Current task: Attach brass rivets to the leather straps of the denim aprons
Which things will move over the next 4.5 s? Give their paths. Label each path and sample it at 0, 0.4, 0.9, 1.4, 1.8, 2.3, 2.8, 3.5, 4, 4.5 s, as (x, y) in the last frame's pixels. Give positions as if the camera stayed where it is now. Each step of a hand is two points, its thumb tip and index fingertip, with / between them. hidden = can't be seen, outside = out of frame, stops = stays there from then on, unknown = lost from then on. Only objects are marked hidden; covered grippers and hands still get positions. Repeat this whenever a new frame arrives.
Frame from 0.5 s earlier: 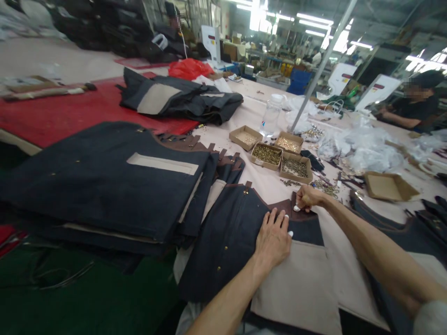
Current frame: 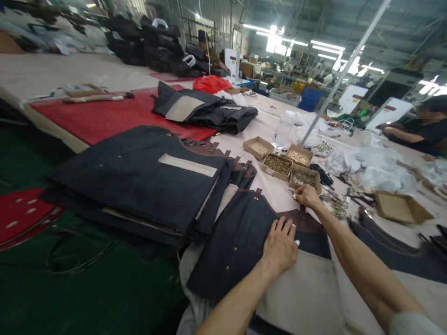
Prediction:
dark denim apron with beige pockets and leather straps: (267, 265) (267, 265) (267, 265) (267, 265) (267, 265) (267, 265) (267, 265) (267, 245) (283, 254) (271, 241)
right hand: (297, 198)/(296, 198) (299, 199)/(299, 201) (313, 206)/(311, 206) (307, 217)/(304, 217) (306, 215)/(303, 215) (307, 212)/(304, 210) (299, 213)/(300, 210) (319, 245)/(319, 240) (350, 242)/(327, 241) (347, 268)/(328, 248)

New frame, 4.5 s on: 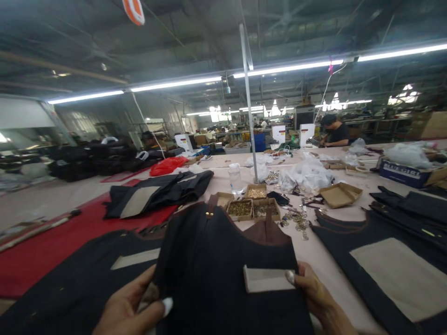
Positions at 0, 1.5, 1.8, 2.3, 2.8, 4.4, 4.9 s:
dark denim apron with beige pockets and leather straps: (227, 288) (213, 312) stops
left hand: (172, 292)/(174, 263) (274, 280)/(270, 261) (276, 281)/(272, 262) (277, 282)/(272, 264) (275, 282)/(269, 262) (269, 279)/(266, 262) (267, 280)/(264, 264)
right hand: (290, 276)/(281, 267) (276, 229)/(276, 231) (274, 231)/(276, 231) (275, 232)/(277, 233) (272, 254)/(272, 256) (279, 231)/(280, 231) (272, 231)/(273, 233)

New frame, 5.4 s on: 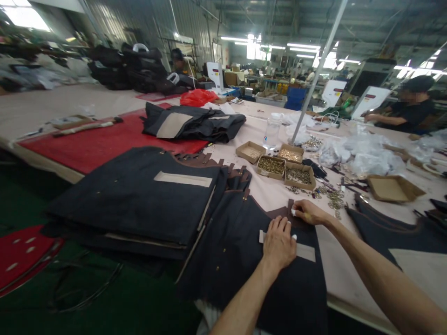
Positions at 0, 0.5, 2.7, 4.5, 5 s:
dark denim apron with beige pockets and leather straps: (256, 262) (256, 262) (233, 278) (151, 179) (151, 179)
dark denim apron with beige pockets and leather straps: (413, 262) (413, 262) (413, 262) (442, 264) hidden
left hand: (295, 238)/(292, 222) (295, 236)/(292, 221) (165, 267)/(182, 214) unknown
right hand: (298, 213)/(297, 214) (295, 214)/(293, 214) (318, 248)/(303, 233) outside outside/(444, 242)

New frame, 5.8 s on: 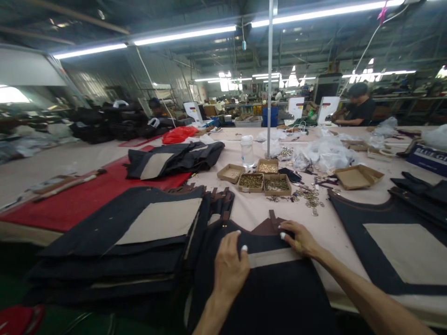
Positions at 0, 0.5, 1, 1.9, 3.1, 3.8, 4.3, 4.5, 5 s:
dark denim apron with beige pockets and leather straps: (258, 284) (245, 270) stops
left hand: (241, 248)/(240, 232) (265, 244)/(266, 230) (277, 244)/(275, 229) (280, 245)/(276, 229) (281, 247)/(276, 233) (280, 246)/(276, 234) (280, 247)/(275, 234) (279, 246)/(275, 233) (274, 242)/(273, 229)
right hand: (287, 234)/(281, 226) (289, 199)/(288, 200) (286, 200)/(286, 200) (281, 224)/(280, 225) (279, 225)/(280, 222) (284, 224)/(280, 225) (282, 225)/(282, 226) (282, 225)/(282, 226) (276, 221)/(276, 219)

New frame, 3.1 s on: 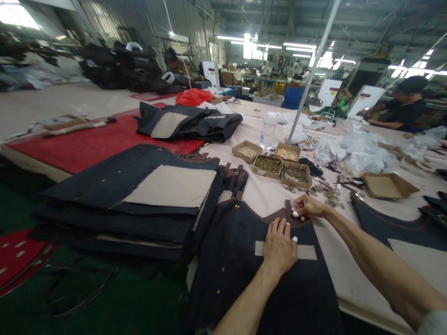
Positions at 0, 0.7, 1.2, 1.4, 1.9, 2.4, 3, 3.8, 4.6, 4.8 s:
left hand: (296, 240)/(292, 224) (296, 240)/(291, 225) (295, 240)/(291, 225) (294, 239)/(291, 224) (289, 233)/(288, 219) (288, 233)/(288, 219) (288, 238)/(287, 223) (292, 241)/(288, 226) (292, 238)/(289, 224) (292, 237)/(290, 222)
right hand: (295, 217)/(296, 213) (299, 216)/(294, 217) (297, 217)/(296, 218) (297, 218)/(296, 218) (291, 211)/(291, 210) (289, 213)/(291, 208) (298, 191)/(296, 192) (297, 205)/(297, 207) (290, 214)/(293, 213) (289, 215)/(293, 212)

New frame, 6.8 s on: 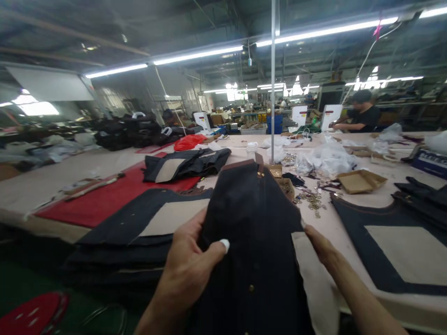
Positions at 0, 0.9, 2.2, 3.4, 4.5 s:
dark denim apron with beige pockets and leather straps: (258, 261) (244, 277) stops
left hand: (227, 238)/(222, 215) (278, 247)/(273, 232) stops
right hand: (296, 227)/(290, 230) (282, 206)/(281, 206) (272, 227)/(274, 225) (279, 207)/(281, 208) (270, 226)/(271, 226)

